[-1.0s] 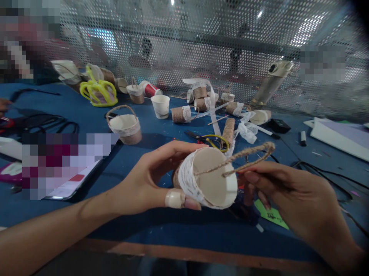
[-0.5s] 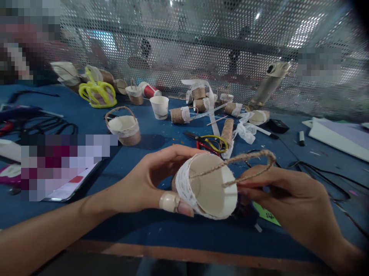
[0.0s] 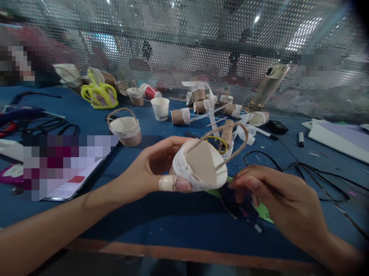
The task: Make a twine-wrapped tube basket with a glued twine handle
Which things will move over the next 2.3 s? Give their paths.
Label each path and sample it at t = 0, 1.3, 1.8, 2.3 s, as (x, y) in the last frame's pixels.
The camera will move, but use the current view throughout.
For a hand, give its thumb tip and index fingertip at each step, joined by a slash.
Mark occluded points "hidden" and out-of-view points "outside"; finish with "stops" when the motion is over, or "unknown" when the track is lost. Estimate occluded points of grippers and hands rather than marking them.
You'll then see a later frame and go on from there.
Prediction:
twine-wrapped cup basket with lace trim and twine handle: (199, 164) (193, 164) (191, 172) (187, 170)
blue hot glue gun: (241, 205) hidden (252, 187) (304, 155)
left hand: (188, 194)/(199, 146) (182, 196)/(195, 142) (179, 205)/(197, 147) (170, 200)/(198, 148)

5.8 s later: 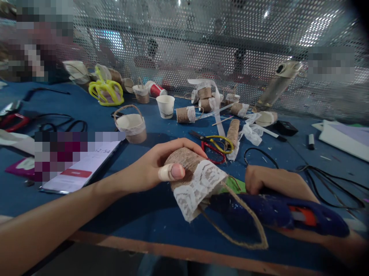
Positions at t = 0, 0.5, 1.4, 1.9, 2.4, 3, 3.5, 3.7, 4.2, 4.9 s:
twine-wrapped cup basket with lace trim and twine handle: (195, 181) (194, 180) (196, 173) (206, 172) (199, 170) (198, 173) (198, 158) (195, 169) (198, 180) (197, 185)
blue hot glue gun: hidden (289, 215) (298, 209) (298, 181) (305, 199) (304, 199) (262, 190) (250, 196) (261, 192) (261, 192)
left hand: (188, 177)/(204, 160) (187, 176)/(203, 159) (182, 149)/(200, 145) (204, 188)/(215, 159) (193, 149)/(201, 177) (194, 152)/(202, 177) (188, 138)/(198, 156) (190, 148)/(199, 164) (194, 147)/(208, 175) (196, 155)/(204, 176)

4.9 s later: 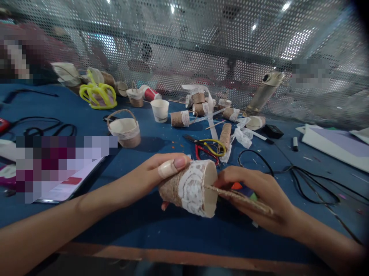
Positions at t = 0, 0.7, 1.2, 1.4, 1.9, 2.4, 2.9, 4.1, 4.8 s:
twine-wrapped cup basket with lace trim and twine handle: (190, 187) (206, 201) (213, 211) (209, 202) (207, 214) (202, 199) (199, 202) (200, 182) (199, 183)
left hand: (190, 159)/(198, 178) (198, 232)/(211, 176) (194, 230)/(222, 184) (194, 206)/(218, 177) (195, 205)/(220, 186) (191, 196)/(209, 166) (187, 195)/(208, 168) (195, 197)/(205, 155) (198, 204)/(205, 157)
right hand: (223, 195)/(222, 195) (229, 186)/(229, 180) (233, 197)/(228, 193) (233, 199)/(230, 179) (221, 203)/(216, 191) (236, 188)/(230, 183) (240, 192)/(235, 193) (242, 180)/(245, 192) (243, 179)/(241, 196)

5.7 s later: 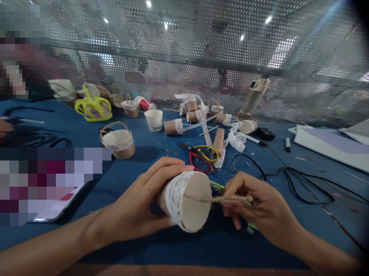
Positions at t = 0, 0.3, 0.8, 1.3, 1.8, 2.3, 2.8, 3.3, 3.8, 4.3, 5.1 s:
twine-wrapped cup basket with lace trim and twine handle: (186, 200) (187, 200) (202, 223) (203, 221) (205, 219) (205, 224) (203, 224) (201, 223) (202, 220) (202, 219) (203, 227)
left hand: (183, 215)/(191, 170) (182, 208)/(190, 169) (187, 214)/(207, 203) (187, 219)/(211, 203) (190, 230)/(206, 200) unknown
right hand: (220, 202)/(228, 207) (216, 205)/(215, 223) (211, 207)/(231, 220) (214, 210)/(235, 222) (220, 212)/(232, 227) (222, 209)/(241, 228) (216, 209)/(234, 224) (214, 212)/(227, 222) (221, 204)/(227, 224) (224, 194)/(229, 224) (213, 203)/(226, 223)

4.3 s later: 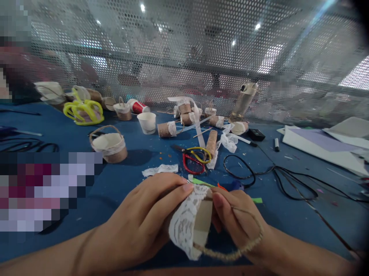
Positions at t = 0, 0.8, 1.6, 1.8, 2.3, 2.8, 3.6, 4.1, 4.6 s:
twine-wrapped cup basket with lace trim and twine handle: (189, 219) (190, 227) (189, 221) (188, 231) (187, 232) (188, 237) (185, 236) (188, 248) (182, 253)
left hand: (175, 213)/(188, 190) (187, 259)/(192, 200) (179, 224)/(193, 199) (177, 224)/(190, 201) (181, 262)/(194, 201) (181, 270)/(200, 208) (173, 275)/(193, 201) outside/(193, 211) outside/(187, 185)
right hand: (211, 195)/(217, 224) (201, 204)/(214, 223) (207, 206)/(214, 224) (204, 214)/(217, 228) (206, 211)/(219, 229) (207, 213)/(215, 229) (211, 214)/(207, 222) (213, 218)/(202, 220) (211, 246)/(207, 241)

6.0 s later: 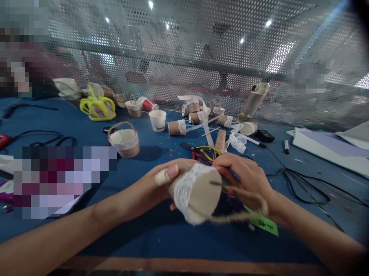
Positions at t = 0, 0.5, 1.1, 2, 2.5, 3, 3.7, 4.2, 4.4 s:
twine-wrapped cup basket with lace trim and twine handle: (195, 192) (195, 175) (200, 197) (198, 192) (202, 203) (196, 199) stops
left hand: (177, 171)/(200, 168) (183, 154)/(202, 163) (197, 201)/(203, 175) (194, 220)/(195, 176) (195, 219)/(197, 196) (190, 200)/(199, 175) (189, 188)/(198, 175) (194, 197)/(200, 177) (195, 193)/(202, 177)
right hand: (217, 169)/(215, 176) (223, 177)/(223, 181) (216, 185)/(222, 194) (217, 186)/(221, 193) (213, 212)/(226, 215) (212, 202)/(228, 214) (217, 205)/(232, 214) (216, 207)/(226, 214) (215, 207)/(229, 216)

